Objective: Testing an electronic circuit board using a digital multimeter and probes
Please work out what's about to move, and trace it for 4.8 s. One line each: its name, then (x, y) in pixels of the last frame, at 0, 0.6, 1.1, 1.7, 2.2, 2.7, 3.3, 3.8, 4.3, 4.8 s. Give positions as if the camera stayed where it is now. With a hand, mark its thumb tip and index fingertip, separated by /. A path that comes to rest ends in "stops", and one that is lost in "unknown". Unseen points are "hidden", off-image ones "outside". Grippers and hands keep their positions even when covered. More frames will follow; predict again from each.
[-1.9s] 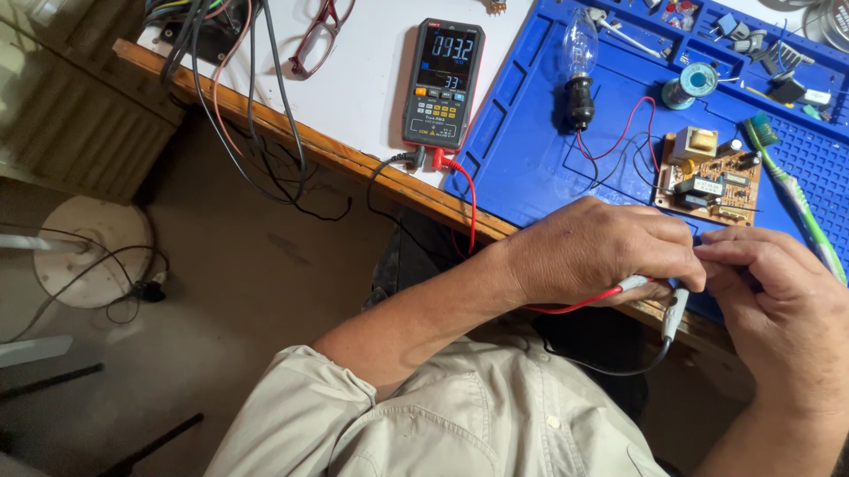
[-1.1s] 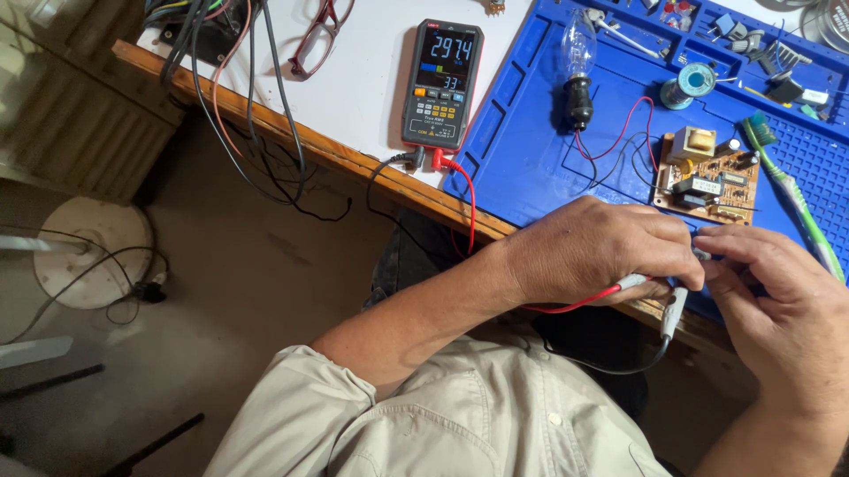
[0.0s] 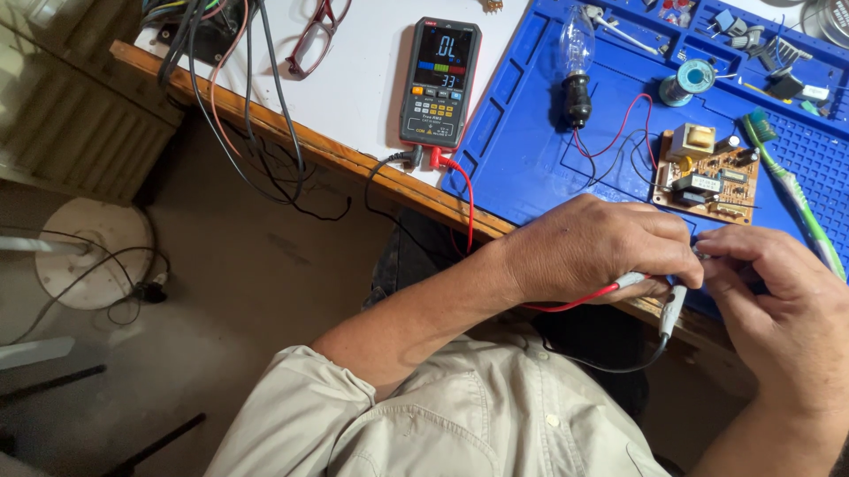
red test lead with grey clip: (627, 280) (627, 279) (626, 280) (603, 285) (603, 284) (607, 285) (609, 287) (637, 283) stops
black test lead with grey clip: (673, 310) (672, 310) (672, 310) (655, 313) (653, 313) (657, 315) (658, 316) (678, 312) stops
right hand: (704, 253)/(706, 247) (709, 252)/(711, 244) (709, 253)/(711, 245) (753, 249)/(744, 238) (743, 257)/(739, 245) (742, 259)/(735, 248) (694, 264)/(702, 254) (707, 255)/(703, 252) stops

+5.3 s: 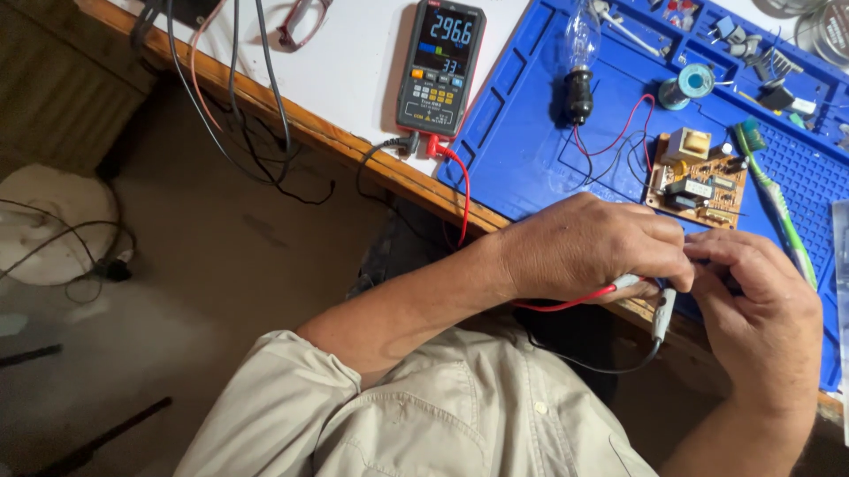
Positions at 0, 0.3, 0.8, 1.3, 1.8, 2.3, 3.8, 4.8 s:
red test lead with grey clip: (624, 282) (622, 284) (622, 284) (625, 283) (623, 284) (624, 284) (621, 285) (634, 267)
black test lead with grey clip: (663, 314) (662, 316) (662, 316) (663, 315) (662, 315) (664, 314) (660, 315) (674, 300)

